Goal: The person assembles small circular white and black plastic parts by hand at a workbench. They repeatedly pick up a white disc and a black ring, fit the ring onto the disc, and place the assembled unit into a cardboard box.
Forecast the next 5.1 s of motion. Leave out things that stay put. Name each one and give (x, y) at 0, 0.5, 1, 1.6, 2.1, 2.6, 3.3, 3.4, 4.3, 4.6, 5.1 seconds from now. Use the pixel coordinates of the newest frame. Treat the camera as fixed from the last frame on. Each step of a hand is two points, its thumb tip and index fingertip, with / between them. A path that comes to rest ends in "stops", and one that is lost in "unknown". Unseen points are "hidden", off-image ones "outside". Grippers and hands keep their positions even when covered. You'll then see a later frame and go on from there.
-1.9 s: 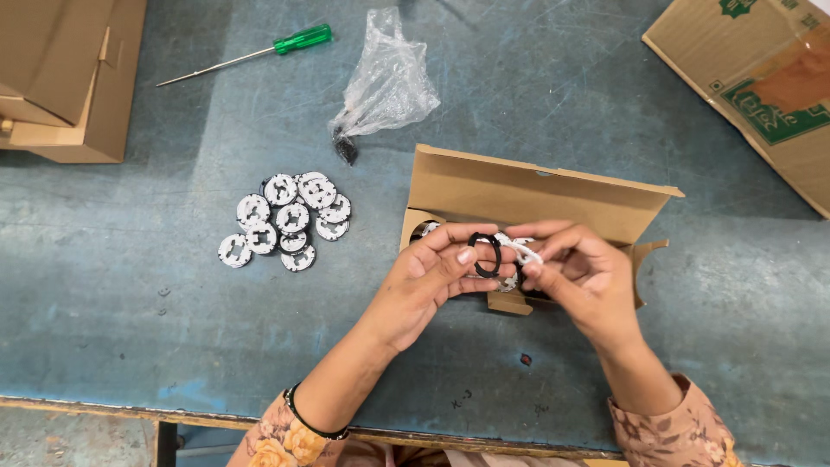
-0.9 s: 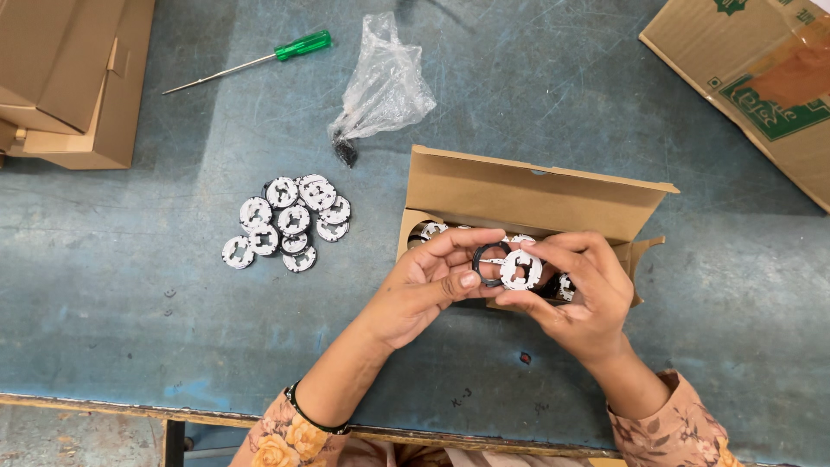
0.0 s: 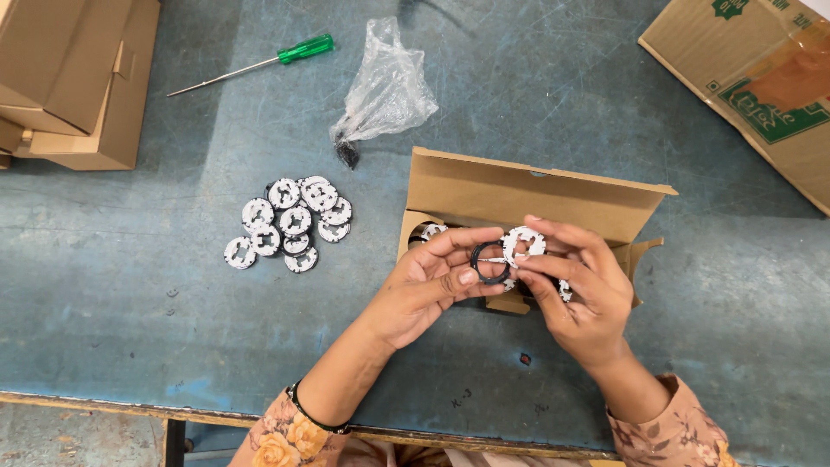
black plastic ring: (489, 262) (488, 259) (493, 261) (497, 265) (494, 265) (506, 274) (510, 277) (510, 277) (509, 279) (508, 276) (498, 271)
white notched plastic disc: (524, 246) (524, 258) (517, 268) (511, 273) (516, 277) (511, 277) (516, 274) (515, 276) (512, 282) (511, 277) (498, 275)
left hand: (470, 272)/(495, 233) (460, 259)/(493, 228) (463, 258)/(494, 231) (471, 266)/(499, 236) (471, 268)/(497, 235) (483, 279)/(503, 247) (489, 286)/(506, 254) (490, 288)/(506, 255) (488, 287)/(502, 257) (487, 285)/(503, 256) (487, 273)/(499, 254)
right hand: (519, 270)/(524, 257) (521, 279)/(536, 253) (510, 287)/(525, 265) (498, 298)/(525, 262) (491, 305)/(517, 248) (488, 310)/(517, 249) (489, 309)/(527, 246) (489, 312)/(527, 248) (484, 314)/(525, 255) (483, 302)/(526, 253) (515, 277)/(520, 252)

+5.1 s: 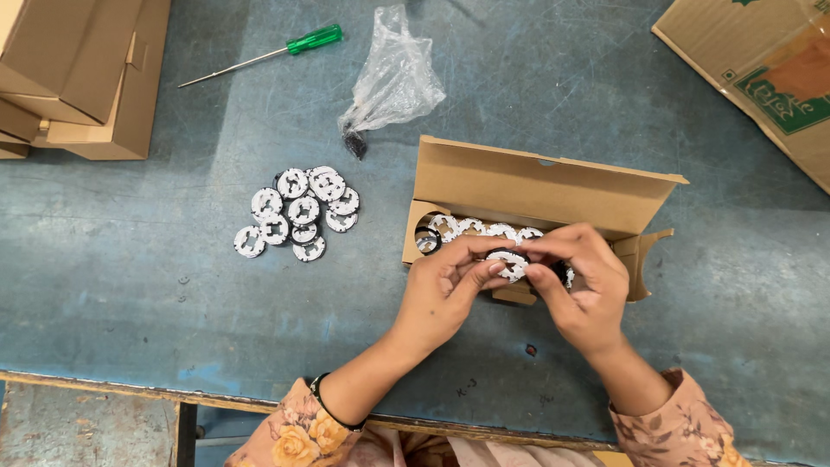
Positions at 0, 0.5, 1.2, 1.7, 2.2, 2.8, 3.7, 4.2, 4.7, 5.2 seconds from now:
black plastic ring: (507, 262) (512, 268) (516, 251) (511, 256) (515, 265) (302, 224) stops
white notched plastic disc: (507, 266) (512, 271) (516, 254) (512, 258) (515, 268) (302, 223) stops
black plastic ring: hidden hidden hidden hidden hidden hidden hidden hidden (515, 260) (542, 244)
left hand: (496, 263)/(509, 245) (494, 271)/(508, 252) (490, 260)/(505, 233) (494, 264)/(498, 245) (499, 269)/(501, 257) (450, 234)/(458, 225) (439, 238)/(441, 239) (471, 260)/(456, 244) (507, 258)/(504, 257) (492, 253)/(503, 221)
right hand: (524, 268)/(531, 243) (517, 270)/(530, 261) (535, 254)/(532, 247) (524, 268)/(523, 241) (531, 263)/(525, 252) (536, 264)/(536, 229) (588, 235)/(576, 234) (576, 242)/(572, 234) (535, 258)/(530, 238) (532, 268)/(546, 257)

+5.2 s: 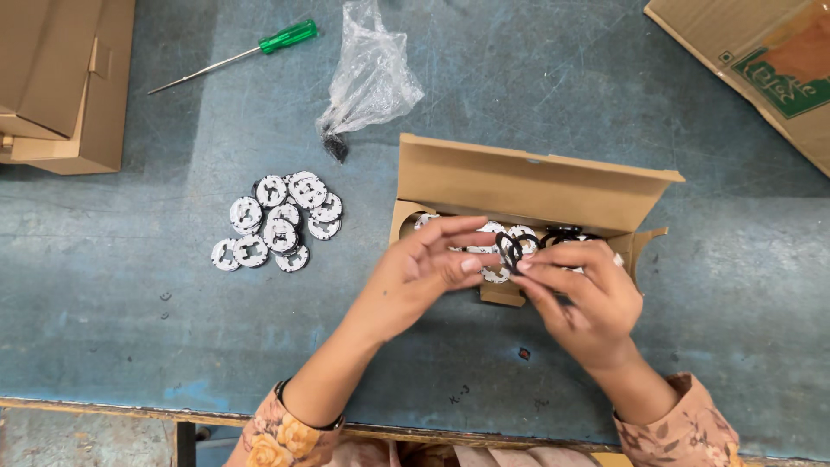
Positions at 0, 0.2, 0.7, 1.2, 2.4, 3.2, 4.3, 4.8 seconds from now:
black plastic ring: (508, 253) (498, 259) (418, 206) (425, 217) (463, 247) stops
black plastic ring: (525, 248) (525, 248) (484, 267) stops
left hand: (472, 261)/(484, 226) (486, 281)/(505, 237) (407, 216)/(416, 178) (421, 231)/(428, 185) (448, 258)/(472, 218) (442, 256)/(468, 213) (443, 256)/(470, 217) (448, 259)/(471, 218)
right hand: (514, 274)/(528, 263) (504, 289)/(513, 279) (509, 255)/(505, 233) (499, 254)/(491, 240) (504, 267)/(510, 215) (486, 288)/(528, 239) (485, 285)/(522, 234) (491, 275)/(515, 227)

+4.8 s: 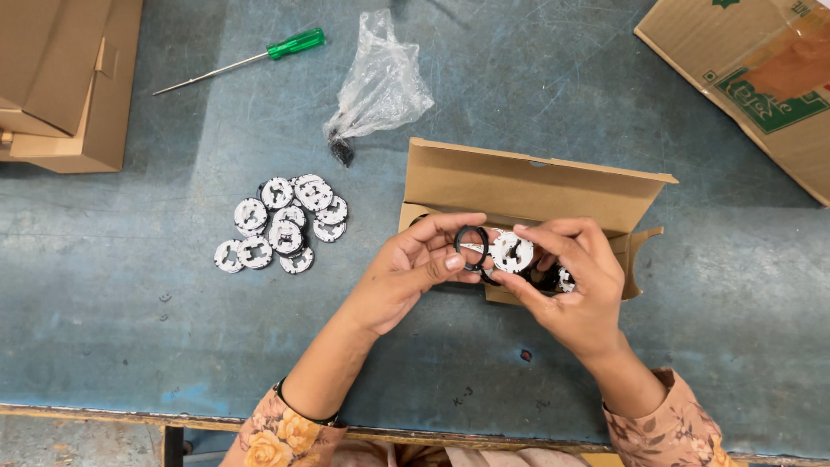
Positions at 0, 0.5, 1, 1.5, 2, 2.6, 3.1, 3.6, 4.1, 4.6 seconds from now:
black plastic ring: (471, 246) (474, 249) (479, 255) (479, 255) (476, 252) (478, 257) (480, 256) (476, 263) (478, 257) (474, 252)
white notched plastic disc: (512, 252) (516, 244) (519, 252) (528, 245) (510, 249) (506, 246) (504, 265) (499, 268) (504, 264) (520, 258)
right hand: (497, 276)/(521, 228) (509, 268)/(520, 220) (515, 275)/(500, 230) (533, 249)/(526, 227) (507, 271)/(510, 251) (506, 267)/(518, 241) (491, 289)/(516, 253) (487, 292)/(510, 254) (494, 287)/(516, 254) (518, 275)/(534, 244)

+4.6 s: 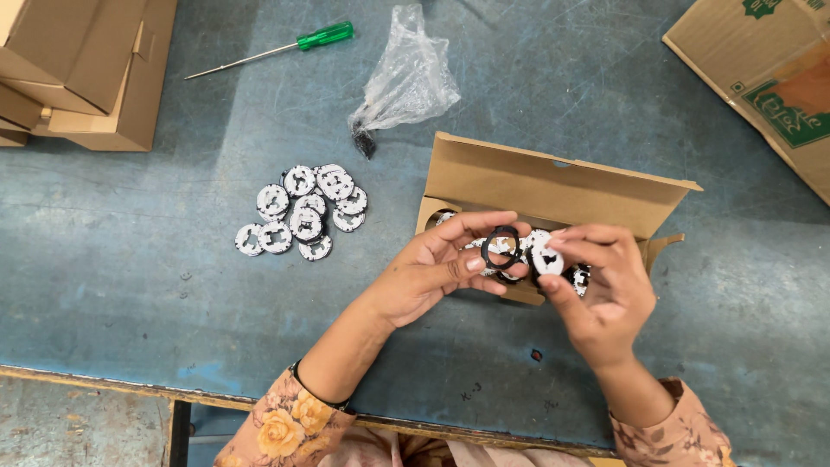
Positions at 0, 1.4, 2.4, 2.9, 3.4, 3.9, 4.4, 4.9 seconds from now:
black plastic ring: (501, 248) (496, 249) (504, 257) (510, 261) (514, 265) stops
white notched plastic disc: (546, 257) (511, 285) (531, 272) (524, 271) (524, 267) (519, 267) (516, 269) (521, 274)
left hand: (478, 257)/(509, 214) (496, 265)/(501, 227) (482, 262)/(510, 234) (487, 271)/(515, 234) (493, 277)/(518, 237) stops
right hand: (543, 274)/(561, 243) (508, 310)/(519, 268) (522, 297)/(546, 263) (512, 301)/(552, 256) (513, 288)/(551, 256) (513, 286)/(549, 253) (510, 287)/(545, 253) (504, 302)/(545, 251)

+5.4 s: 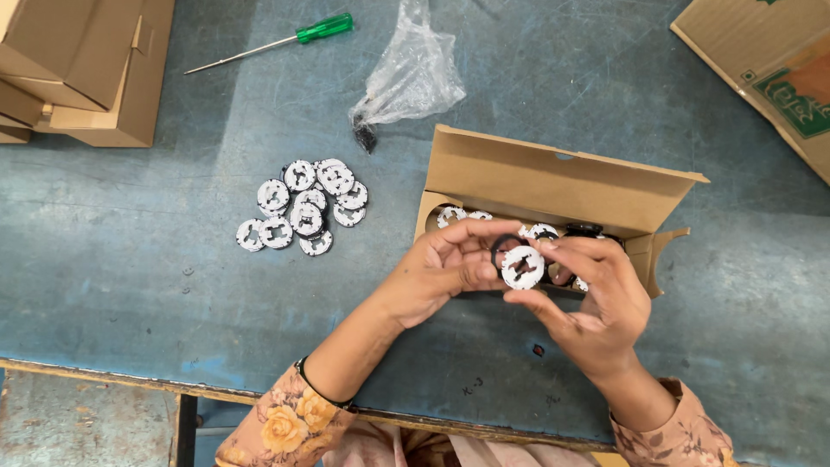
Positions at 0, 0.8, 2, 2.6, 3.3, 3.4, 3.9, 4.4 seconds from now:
black plastic ring: (510, 256) (488, 239) (507, 255) (514, 262) (517, 261) stops
left hand: (491, 267)/(515, 226) (463, 231)/(500, 210) (485, 266)/(510, 227) (492, 275)/(506, 235) (493, 271)/(510, 240) (491, 269)/(511, 241) (496, 263)/(515, 237) (504, 271)/(517, 242)
right hand: (507, 293)/(549, 244) (508, 294)/(552, 241) (521, 279)/(542, 250) (507, 291)/(516, 276) (507, 288)/(513, 274) (510, 281)/(511, 269) (536, 262)/(542, 236) (528, 265)/(539, 254)

